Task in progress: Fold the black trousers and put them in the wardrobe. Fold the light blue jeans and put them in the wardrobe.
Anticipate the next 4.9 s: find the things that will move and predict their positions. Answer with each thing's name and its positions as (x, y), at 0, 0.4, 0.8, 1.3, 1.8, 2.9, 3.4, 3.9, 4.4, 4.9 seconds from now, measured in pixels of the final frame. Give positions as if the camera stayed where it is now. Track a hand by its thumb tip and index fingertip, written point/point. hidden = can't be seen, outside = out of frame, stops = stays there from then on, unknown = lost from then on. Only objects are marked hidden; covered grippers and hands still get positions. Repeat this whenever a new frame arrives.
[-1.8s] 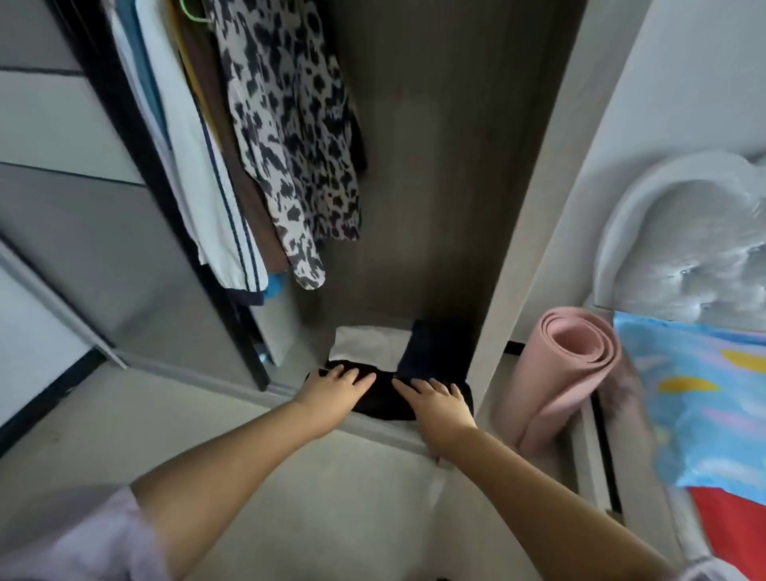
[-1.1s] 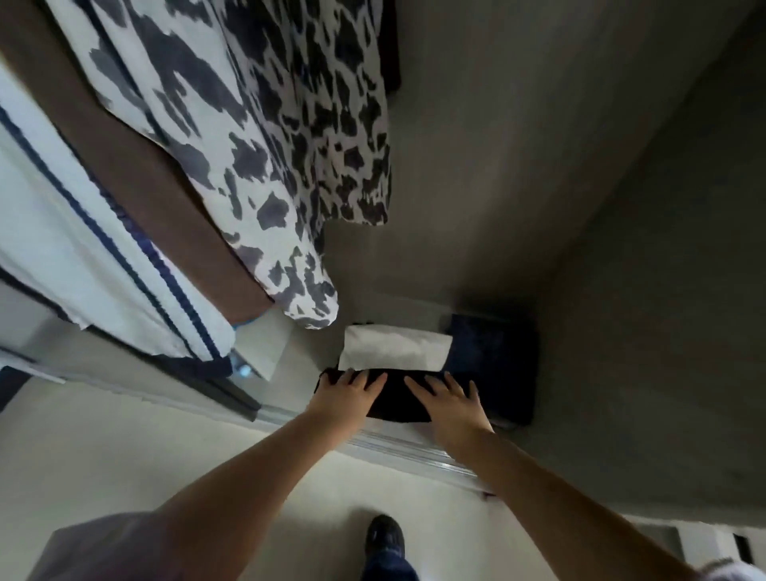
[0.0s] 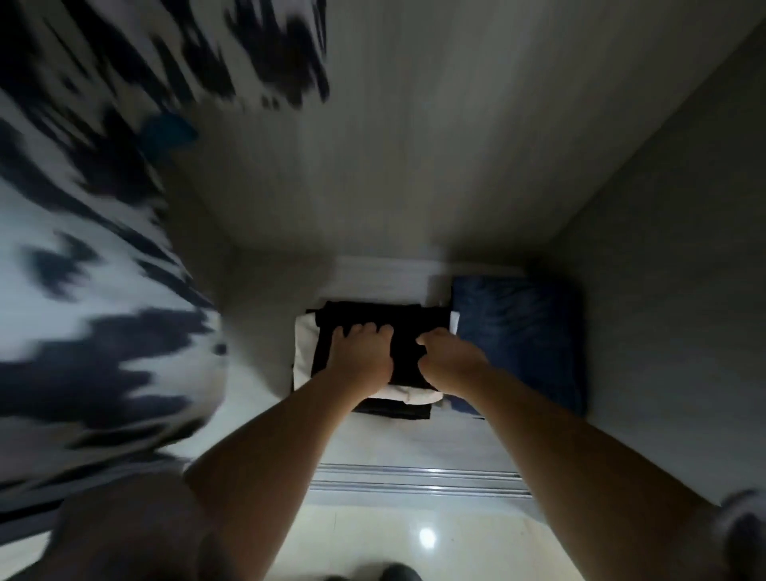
folded black trousers: (385, 341) (394, 356) (394, 356) (394, 356) hidden hidden hidden hidden hidden hidden
left hand: (384, 352)/(387, 324) (548, 102)/(525, 110) unknown
right hand: (427, 355)/(419, 335) outside/(679, 137) unknown

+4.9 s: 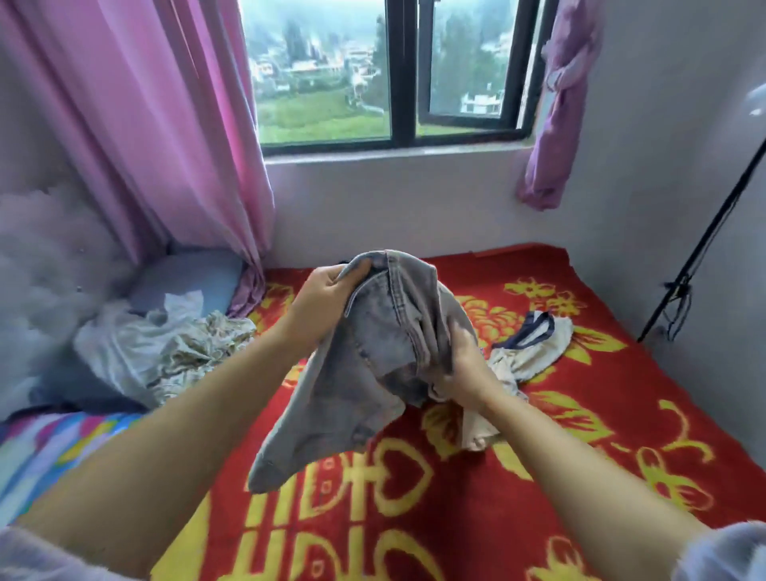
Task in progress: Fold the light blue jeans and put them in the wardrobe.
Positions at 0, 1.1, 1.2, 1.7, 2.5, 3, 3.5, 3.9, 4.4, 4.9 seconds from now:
light blue denim garment: (365, 359) (386, 396) (388, 399) (386, 383) (346, 362) (404, 359) (346, 384) (335, 384) (360, 363) (380, 338)
left hand: (370, 260)/(375, 290) (401, 320)/(463, 317) (444, 330)/(474, 319) (366, 181)/(348, 197) (251, 151)/(235, 172) (320, 231)/(324, 243) (265, 191)/(285, 199) (192, 229)/(201, 225) (223, 230)/(245, 225) (237, 190)/(240, 194)
right hand: (422, 370)/(440, 323) (363, 202)/(364, 218) (373, 216)/(380, 234) (386, 295)/(386, 303) (387, 280)/(390, 294) (373, 170)/(368, 188) (405, 332)/(406, 303) (406, 249)/(403, 256) (411, 207)/(397, 208) (440, 165)/(446, 169)

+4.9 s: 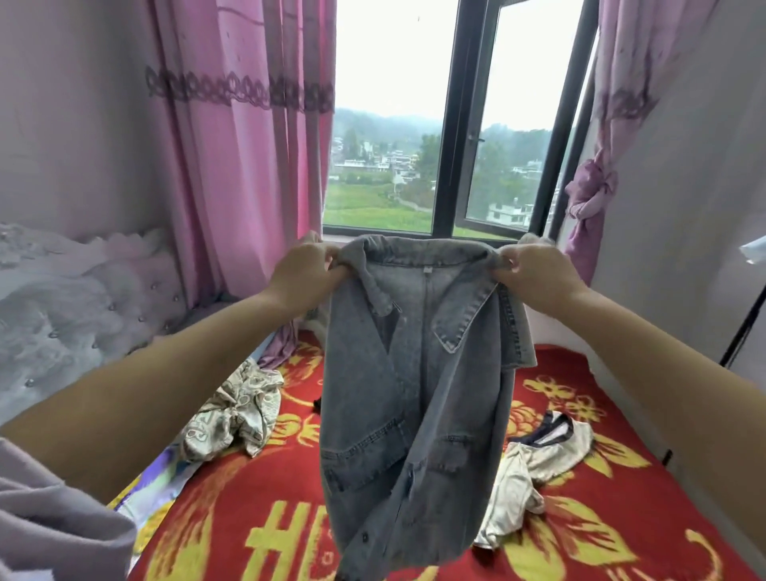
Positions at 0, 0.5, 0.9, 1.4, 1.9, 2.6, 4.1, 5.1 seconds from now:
light blue denim garment: (413, 401) (402, 415) (400, 424) (402, 381) (424, 426) (411, 348) outside outside
left hand: (347, 264)/(346, 266) (356, 266)/(338, 263) (362, 277)/(360, 283) (407, 248)/(424, 247) (381, 322)/(391, 313) (354, 252)/(370, 249) outside outside
right hand: (491, 268)/(494, 271) (465, 283)/(476, 295) (441, 269)/(445, 283) (406, 273)/(392, 253) (432, 318)/(398, 300) (470, 286)/(457, 288) (442, 494)/(437, 485) (401, 563)/(391, 544)

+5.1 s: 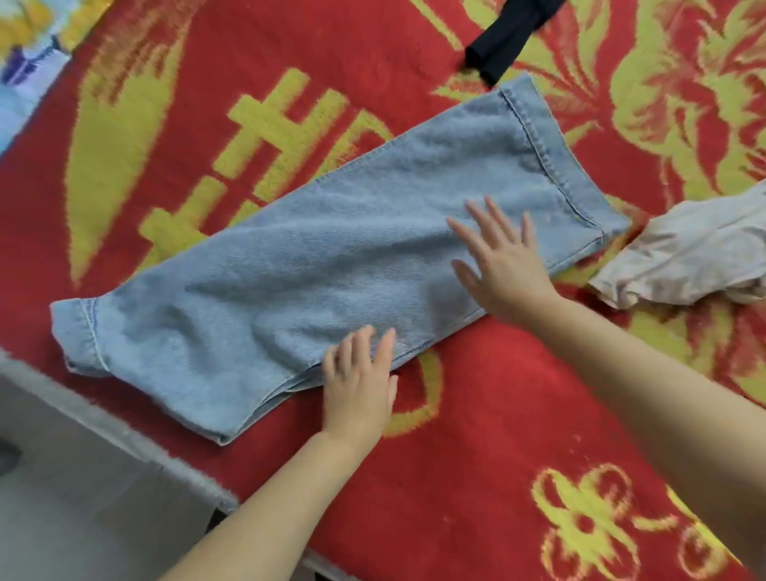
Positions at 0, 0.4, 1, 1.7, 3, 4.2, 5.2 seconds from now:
light blue denim garment: (347, 264) (352, 258) (342, 276) (351, 286) (391, 246) (318, 322) (317, 333)
left hand: (389, 382)/(386, 346) (302, 394)/(324, 377) (130, 347)/(122, 343) (185, 307)/(215, 337) (233, 299)/(288, 260) (249, 288)/(241, 297) (266, 367)/(291, 315)
right hand: (456, 263)/(454, 227) (397, 330)/(387, 282) (269, 437)/(244, 394) (281, 431)/(270, 388) (273, 370)/(307, 300) (351, 401)/(367, 415) (281, 384)/(317, 349)

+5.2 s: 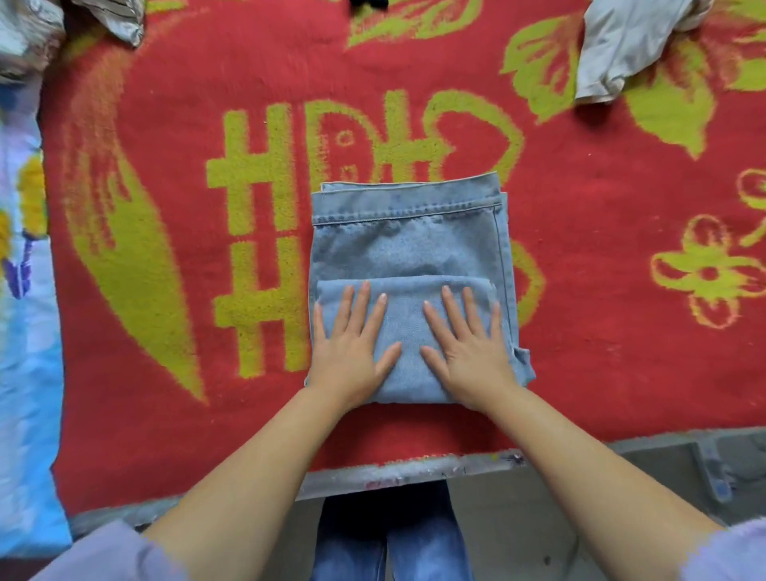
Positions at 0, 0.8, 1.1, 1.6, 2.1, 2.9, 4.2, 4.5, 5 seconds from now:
light blue denim garment: (413, 294) (421, 315) (408, 261) (412, 263) (409, 242) hidden outside outside outside
left hand: (399, 345)/(382, 297) (352, 357)/(366, 327) (333, 208)/(326, 173) (383, 290)/(361, 235) (352, 277)/(391, 226) unknown
right hand: (418, 350)/(421, 307) (491, 345)/(472, 352) (453, 199)/(445, 177) (433, 300)/(439, 239) (468, 264)/(420, 229) unknown

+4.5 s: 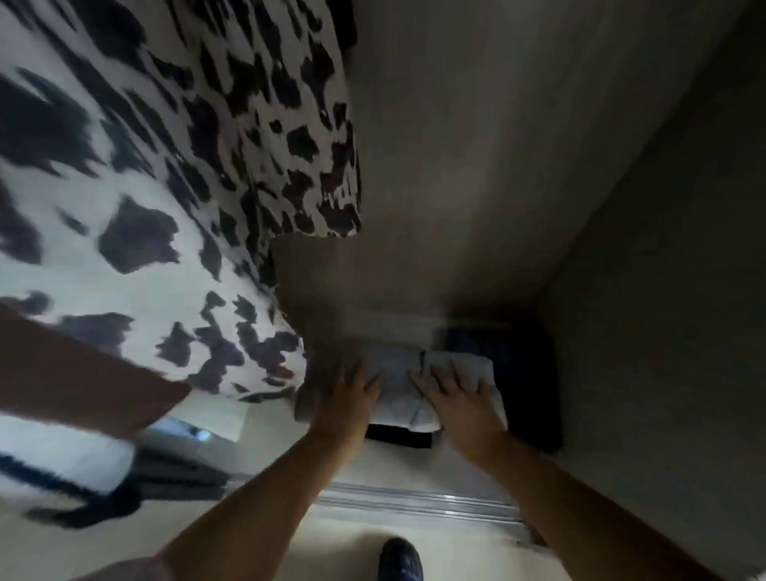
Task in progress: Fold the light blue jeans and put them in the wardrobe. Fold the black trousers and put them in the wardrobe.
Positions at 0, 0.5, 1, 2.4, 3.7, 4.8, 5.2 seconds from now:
left hand: (361, 397)/(376, 387) (360, 408)/(379, 387) (359, 455)/(373, 401) unknown
right hand: (435, 411)/(415, 351) (414, 417)/(401, 381) (398, 431)/(396, 391) unknown

